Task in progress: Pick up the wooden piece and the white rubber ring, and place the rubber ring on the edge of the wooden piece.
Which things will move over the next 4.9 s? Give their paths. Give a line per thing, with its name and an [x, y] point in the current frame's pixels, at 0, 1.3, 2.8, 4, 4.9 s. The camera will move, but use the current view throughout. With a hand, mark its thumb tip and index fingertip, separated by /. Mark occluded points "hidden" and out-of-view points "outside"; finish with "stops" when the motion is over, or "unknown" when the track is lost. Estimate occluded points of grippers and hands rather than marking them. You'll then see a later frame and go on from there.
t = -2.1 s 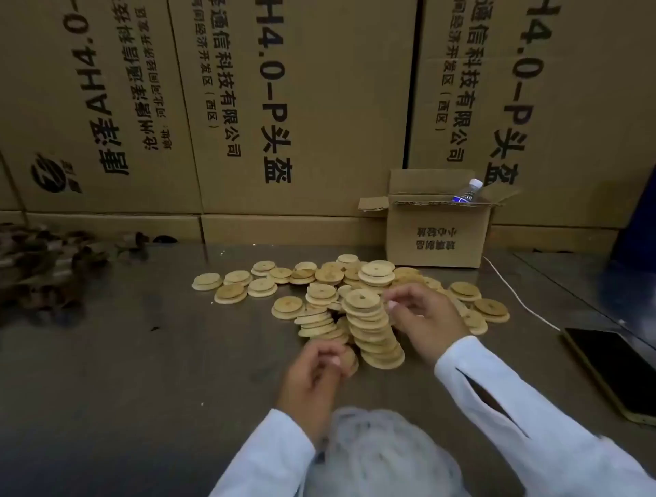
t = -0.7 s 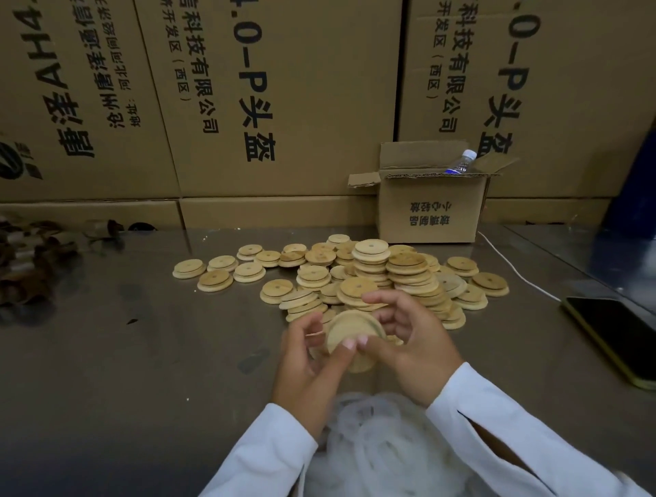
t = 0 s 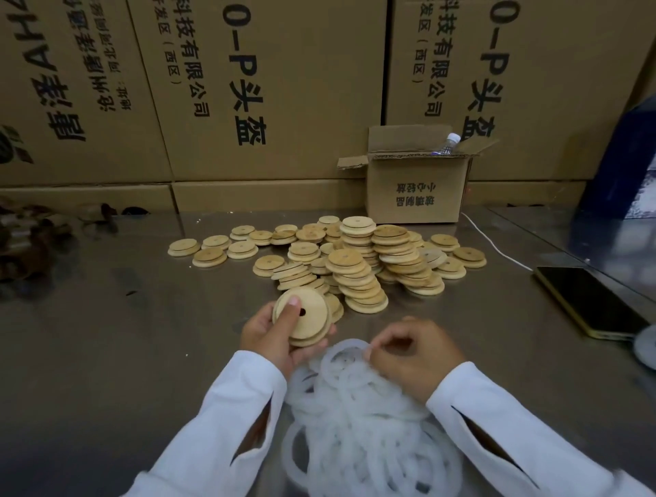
round wooden lid: [302, 315] [361, 331] [356, 320] stops
white rubber ring: [346, 361] [360, 328] [356, 318] stops
left hand: [299, 295]/[309, 299] [351, 317]/[370, 299] [338, 303]/[360, 294] [363, 315]/[352, 303] [366, 324]/[356, 304]
right hand: [359, 351]/[366, 357] [375, 299]/[375, 306] [377, 294]/[376, 304] [377, 296]/[375, 303] [375, 302]/[374, 307]

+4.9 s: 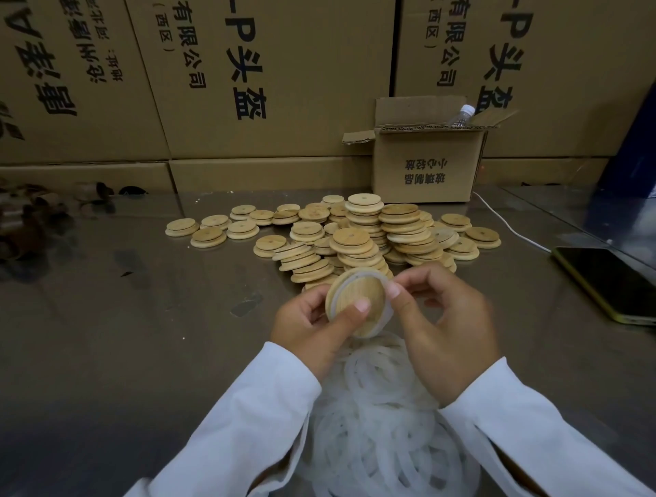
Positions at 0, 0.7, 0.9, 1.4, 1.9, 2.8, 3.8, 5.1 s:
round wooden lid: [359, 302] [358, 305] [354, 301] [367, 317] [362, 314] [366, 310] [352, 302] [356, 297]
white rubber ring: [362, 302] [358, 305] [354, 301] [367, 317] [363, 314] [366, 310] [352, 302] [356, 297]
left hand: [375, 307]/[364, 285] [365, 304]/[365, 287] [362, 301]/[358, 285] [362, 304]/[364, 294] [360, 300]/[361, 286] [360, 298]/[358, 289] [343, 290]/[342, 280] [342, 290]/[346, 276]
right hand: [386, 283]/[384, 289] [379, 285]/[384, 287] [377, 288]/[382, 288] [381, 293]/[383, 299] [385, 289]/[388, 297] [391, 284]/[390, 294] [371, 297]/[383, 294] [385, 282]/[387, 290]

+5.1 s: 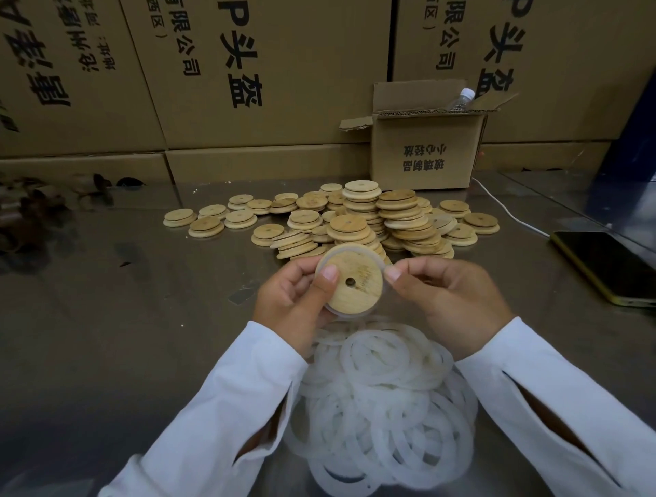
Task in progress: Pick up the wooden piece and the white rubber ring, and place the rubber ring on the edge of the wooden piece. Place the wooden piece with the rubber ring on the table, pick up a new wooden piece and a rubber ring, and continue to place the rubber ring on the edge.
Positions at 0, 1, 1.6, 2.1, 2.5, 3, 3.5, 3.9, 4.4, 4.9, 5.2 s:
round wooden lid: [351, 281] [347, 285] [345, 284] [348, 285] [348, 286] [280, 276] [227, 291] [231, 297] stops
white rubber ring: [351, 281] [348, 285] [347, 284] [350, 285] [349, 286] [280, 276] [227, 290] stops
round wooden lid: [348, 225] [348, 225] [348, 225] [348, 225] [348, 225] [348, 225] [348, 225] [348, 225] [344, 225] [340, 232] [332, 258]
left hand: [336, 274]/[342, 261] [336, 270]/[336, 261] [332, 271]/[332, 259] [336, 273]/[337, 262] [335, 274]/[338, 264] [267, 257]/[265, 257] [216, 269]/[199, 272] [212, 281]/[206, 283] [351, 290]/[355, 276] [328, 280]/[332, 268] [337, 252]/[331, 252]
right hand: [380, 266]/[381, 273] [377, 275]/[375, 294] [375, 277]/[377, 289] [379, 274]/[381, 285] [377, 273]/[379, 285] [385, 272]/[390, 278] [400, 273]/[402, 278] [396, 278]/[396, 283] [340, 209]/[360, 212] [331, 237]/[342, 211] [329, 247]/[337, 219]

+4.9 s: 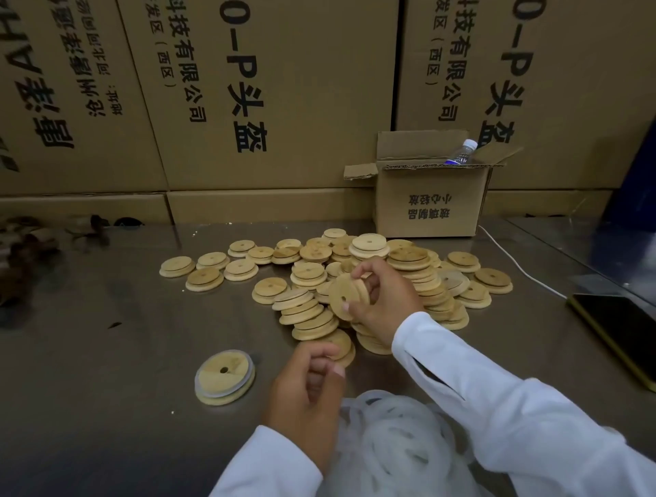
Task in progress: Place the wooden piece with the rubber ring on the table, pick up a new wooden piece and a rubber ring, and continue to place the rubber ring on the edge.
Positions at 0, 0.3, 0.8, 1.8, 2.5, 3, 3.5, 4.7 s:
round wooden lid: [348, 298] [344, 341] [353, 370] [389, 414] [381, 393] [378, 386] [387, 377] [375, 400]
white rubber ring: hidden hidden hidden [389, 411] [382, 391] [378, 386] [386, 379] [375, 405]
left hand: [338, 363]/[343, 351] [351, 338]/[342, 330] [353, 362]/[357, 352] [383, 404]/[401, 377] [370, 383]/[388, 365] [358, 374]/[384, 353] [381, 401]/[383, 352] [366, 392]/[381, 366]
right hand: [339, 304]/[351, 277] [342, 332]/[351, 301] [393, 422]/[394, 425] [400, 376]/[407, 382] [410, 366]/[413, 379] [407, 362]/[410, 373] [417, 360]/[417, 365] [404, 373]/[403, 381]

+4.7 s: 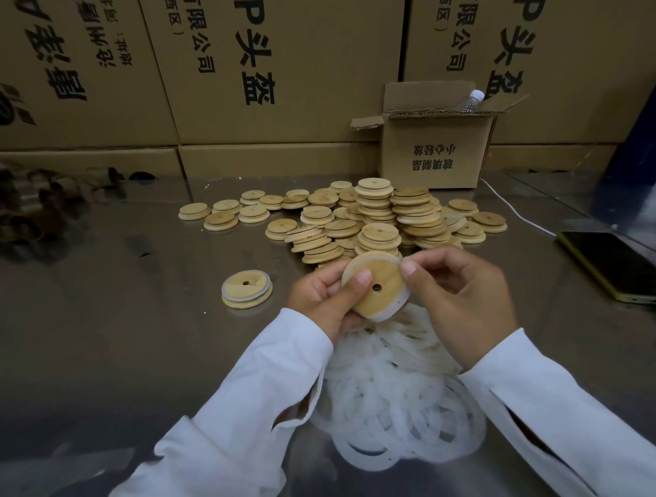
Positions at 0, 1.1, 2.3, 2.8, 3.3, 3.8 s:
round wooden lid: [376, 286] [376, 294] [379, 301] [368, 290] [372, 288] [363, 280]
white rubber ring: [376, 287] [378, 294] [379, 299] [368, 289] [372, 288] [363, 280]
left hand: [369, 275]/[381, 263] [377, 279]/[377, 262] [374, 283]/[381, 267] [364, 276]/[367, 257] [365, 276]/[367, 257] [354, 260]/[359, 240]
right hand: [400, 261]/[399, 264] [396, 271]/[398, 281] [401, 269]/[400, 279] [395, 273]/[397, 274] [395, 271]/[391, 261] [388, 276]/[389, 267]

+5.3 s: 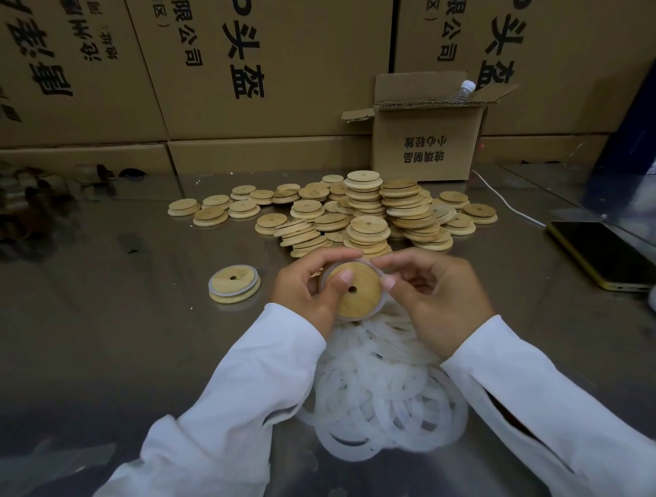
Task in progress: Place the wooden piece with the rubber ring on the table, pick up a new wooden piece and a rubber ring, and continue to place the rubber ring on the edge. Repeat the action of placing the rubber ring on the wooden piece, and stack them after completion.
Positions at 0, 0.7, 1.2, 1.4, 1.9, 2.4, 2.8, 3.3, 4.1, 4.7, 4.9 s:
round wooden lid: [353, 289] [309, 267] [218, 273] [226, 274] [232, 276] stops
white rubber ring: [355, 289] [309, 267] [218, 273] [226, 273] [232, 275] stops
round wooden lid: [368, 225] [368, 225] [368, 225] [368, 225] [368, 225] [367, 227] [369, 218] [336, 269] [347, 285] [363, 290] [362, 291]
left hand: [356, 268]/[364, 254] [302, 246]/[300, 229] [205, 257]/[191, 254] [213, 259]/[205, 259] [307, 252]/[316, 249] [353, 282]/[363, 281] [337, 260]/[343, 249] [323, 258]/[332, 264] [326, 249]/[353, 259] [358, 283]/[371, 260] [357, 284]/[371, 258]
right hand: [376, 275]/[365, 264] [395, 263]/[392, 248] [401, 275]/[394, 262] [400, 276]/[393, 263] [381, 262]/[372, 247] [375, 219]/[384, 243] [368, 216]/[378, 218] [384, 285]/[386, 281] [380, 270]/[384, 268] [378, 258]/[380, 264] [380, 259]/[382, 267]

